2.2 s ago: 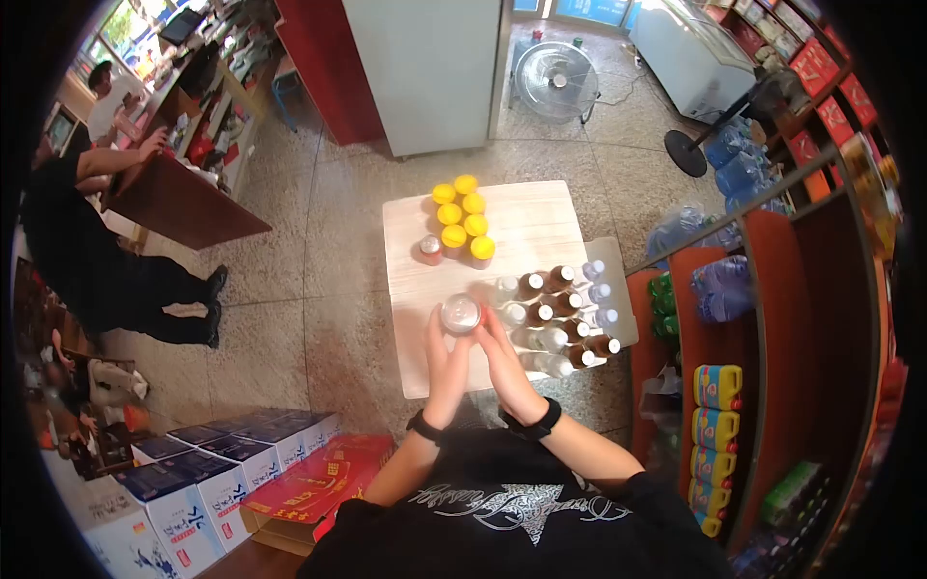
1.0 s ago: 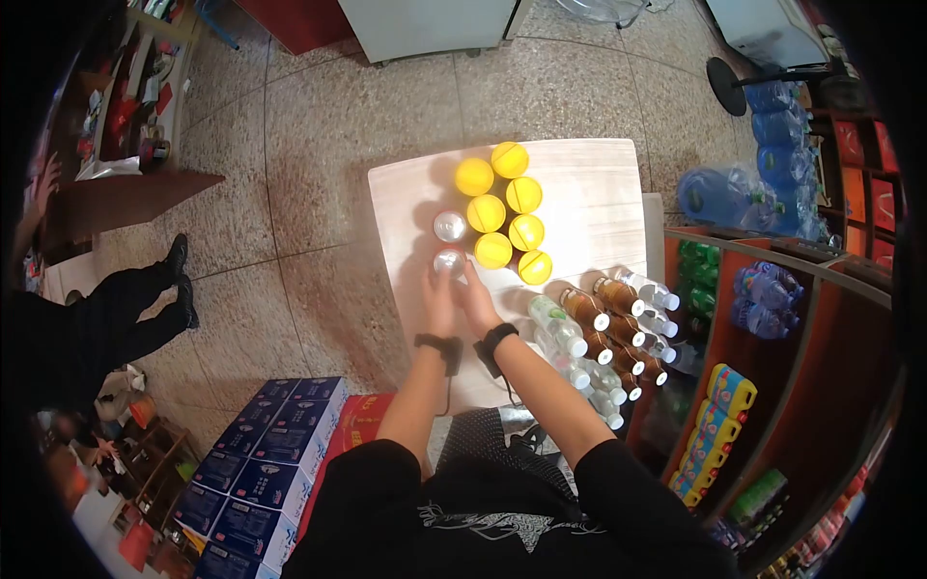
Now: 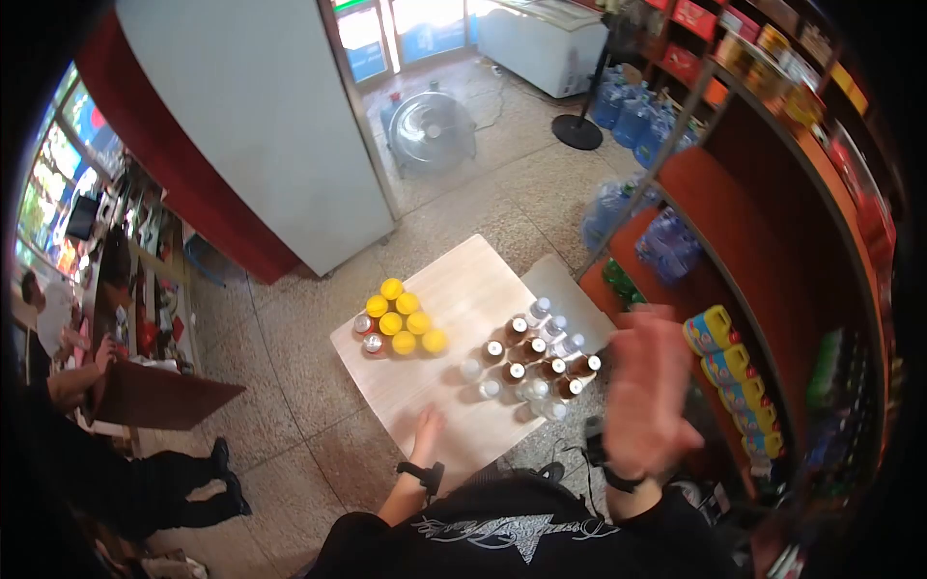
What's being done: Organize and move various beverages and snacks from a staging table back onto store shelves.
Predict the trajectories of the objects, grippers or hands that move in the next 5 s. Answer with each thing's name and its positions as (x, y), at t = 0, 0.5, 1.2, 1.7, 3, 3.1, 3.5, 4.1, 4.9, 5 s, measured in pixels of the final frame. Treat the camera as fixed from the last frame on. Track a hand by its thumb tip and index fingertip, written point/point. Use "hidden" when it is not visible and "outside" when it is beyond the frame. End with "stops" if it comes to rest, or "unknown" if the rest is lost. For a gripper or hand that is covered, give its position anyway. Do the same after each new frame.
red drink can: hidden (873, 224) (873, 224) (873, 224) (873, 224) (873, 224) (871, 223) hidden (874, 353) (854, 387)
left hand: (437, 406)/(433, 399) (601, 445)/(600, 433) unknown

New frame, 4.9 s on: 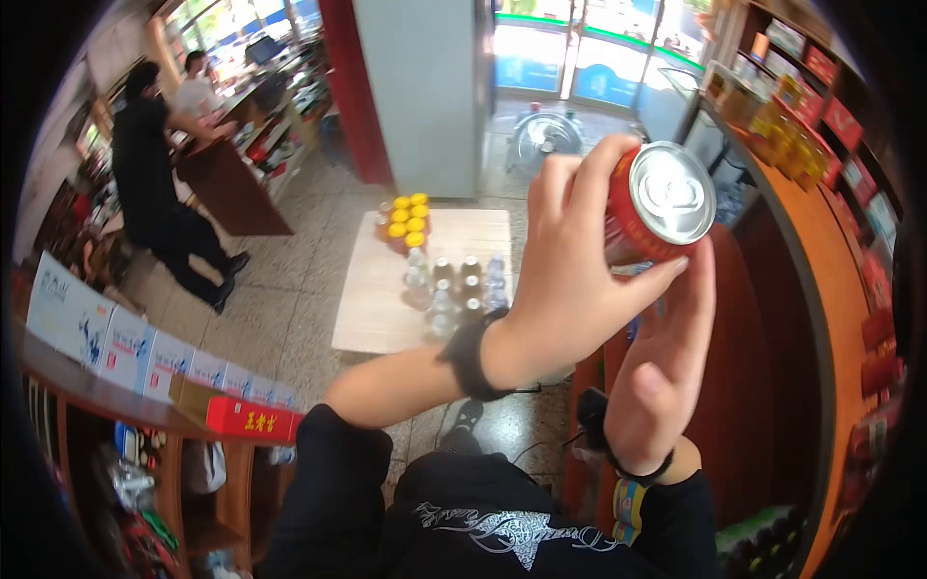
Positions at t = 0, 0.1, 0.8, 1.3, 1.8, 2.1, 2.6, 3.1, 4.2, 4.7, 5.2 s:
red drink can: (655, 203) (578, 223) (359, 238) (372, 268) (379, 244) (383, 240) stops
left hand: (662, 252)/(631, 139) (589, 270)/(542, 167) (364, 247)/(347, 221) (371, 276)/(367, 262) (377, 250)/(376, 239) (381, 245)/(380, 237) (371, 257)/(368, 251) (351, 240)/(337, 233) (558, 429)/(573, 371) (837, 447)/(865, 412) unknown
right hand: (643, 364)/(701, 237) (557, 375)/(627, 247) (358, 264)/(377, 235) (370, 267)/(383, 272) (378, 247)/(387, 250) (385, 243)/(387, 246) (384, 245)/(384, 251) (393, 185)/(393, 196) (612, 552)/(620, 548) unknown

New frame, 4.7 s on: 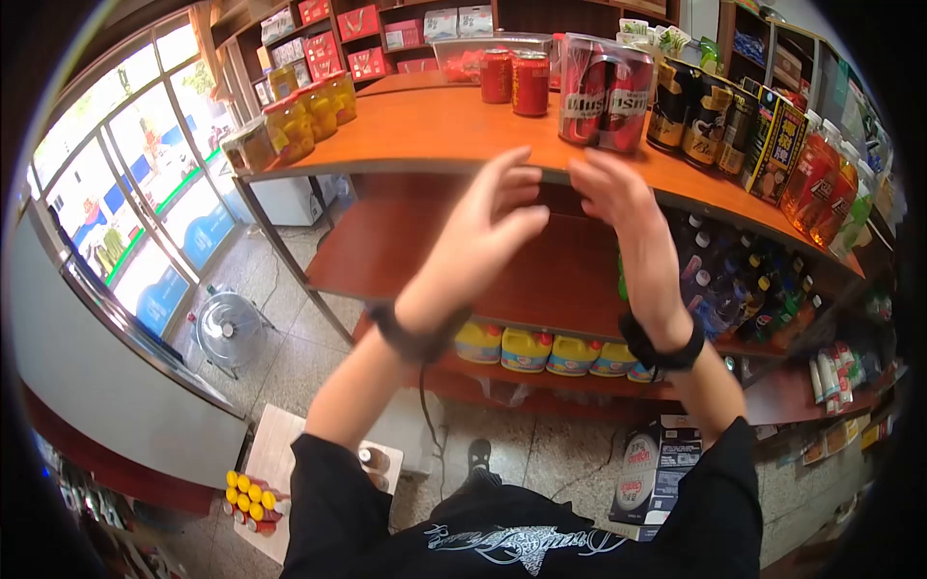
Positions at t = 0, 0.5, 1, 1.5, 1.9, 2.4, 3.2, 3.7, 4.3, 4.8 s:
red drink can: (530, 85) (530, 85) (521, 81) (425, 54) (266, 413) (300, 573) (267, 554) (252, 538) (233, 522) (233, 522)
left hand: (542, 195)/(531, 144) (521, 39)/(522, 44) (533, 43)/(537, 54) (454, 19)/(435, 51) (304, 435)/(233, 416) outside (248, 554)/(255, 554) (236, 541)/(243, 539) (225, 533)/(232, 531) (239, 568)/(244, 564)
right hand: (650, 166)/(590, 141) (526, 7)/(517, 33) (531, 26)/(516, 48) (450, 22)/(414, 34) (291, 496)/(266, 396) outside/(283, 564) (261, 553)/(267, 546) (252, 545)/(247, 532) (237, 531)/(239, 520) (220, 532)/(225, 530)

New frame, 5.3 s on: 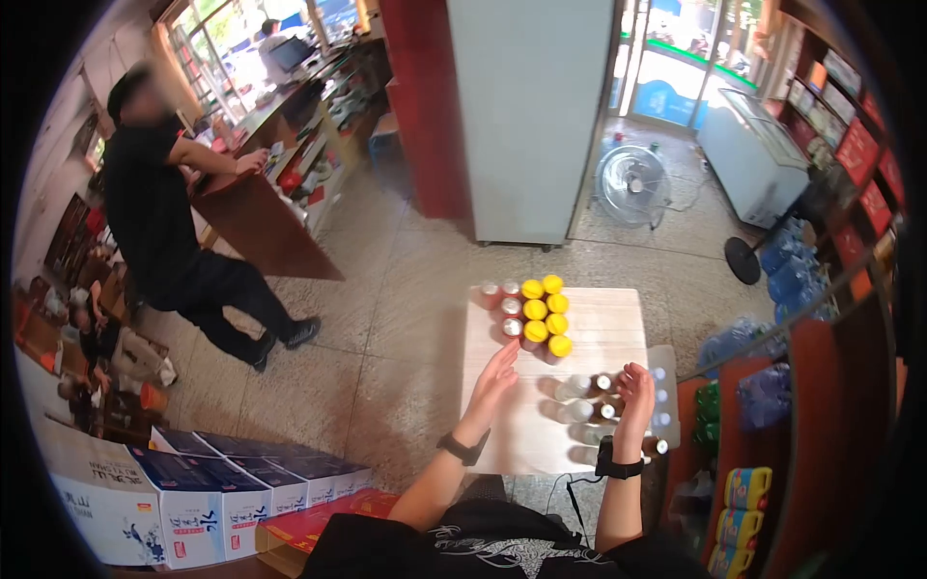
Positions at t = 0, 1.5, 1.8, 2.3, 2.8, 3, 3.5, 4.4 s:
red drink can: hidden hidden hidden hidden hidden hidden (799, 543) (596, 496)

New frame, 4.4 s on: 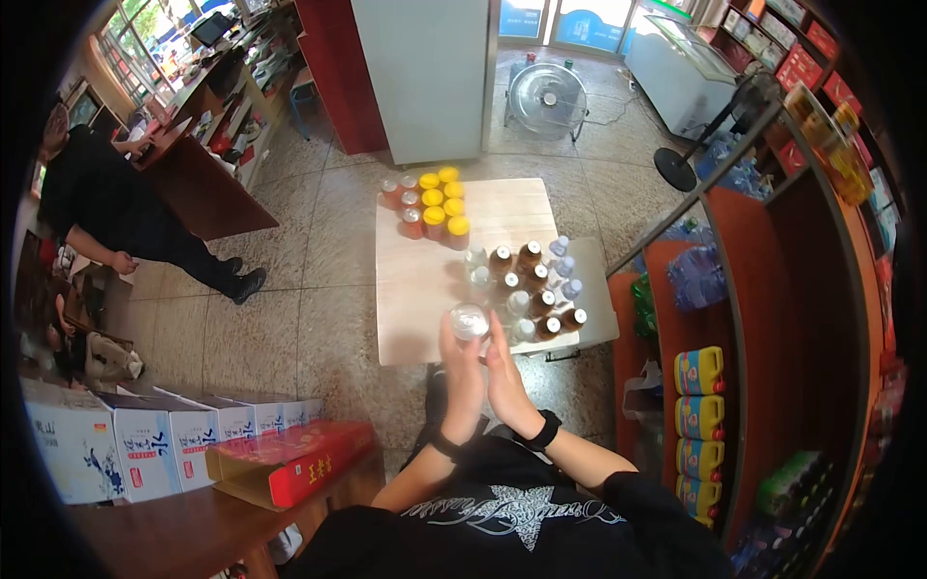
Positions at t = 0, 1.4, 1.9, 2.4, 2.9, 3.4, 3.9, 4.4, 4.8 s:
red drink can: (469, 324) (391, 206) stops
left hand: (476, 336)/(452, 313) (377, 196)/(388, 200) (378, 230)/(381, 236) (377, 214)/(388, 216) (489, 239)/(501, 237) (651, 422)/(661, 406) (788, 467)/(804, 449) unknown
right hand: (489, 342)/(496, 309) (385, 209)/(401, 195) (387, 229)/(400, 227) (447, 198)/(446, 198) (639, 306)/(632, 296) (710, 493)/(709, 479) (790, 511)/(796, 498) unknown

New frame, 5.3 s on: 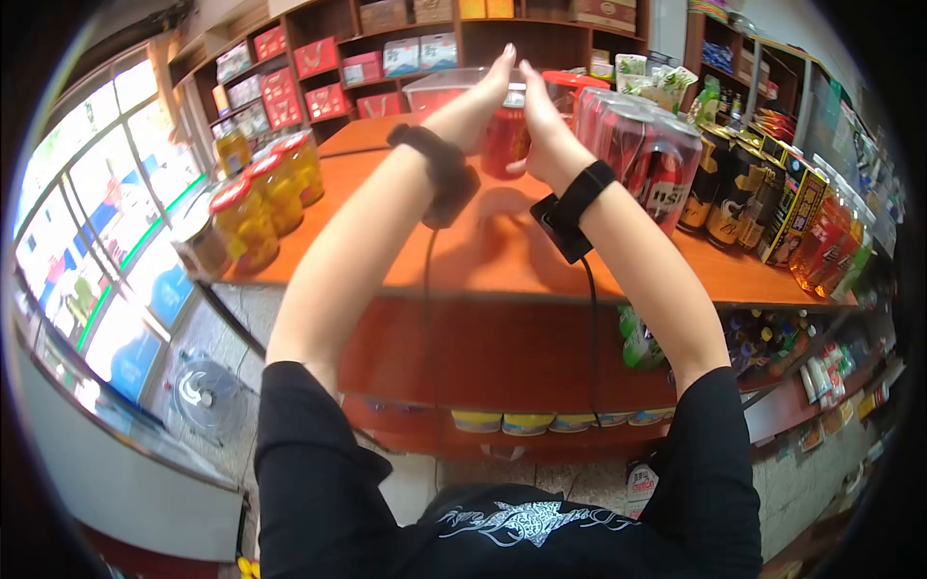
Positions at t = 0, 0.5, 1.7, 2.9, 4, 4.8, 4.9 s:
red drink can: (505, 138) (419, 529) outside outside outside hidden hidden
left hand: (515, 47)/(516, 83) outside/(365, 484) outside outside outside (622, 561)/(626, 542) (626, 543)/(631, 522)
right hand: (525, 56)/(496, 106) (474, 570)/(401, 493) outside outside outside (708, 535)/(689, 527) (719, 520)/(697, 512)

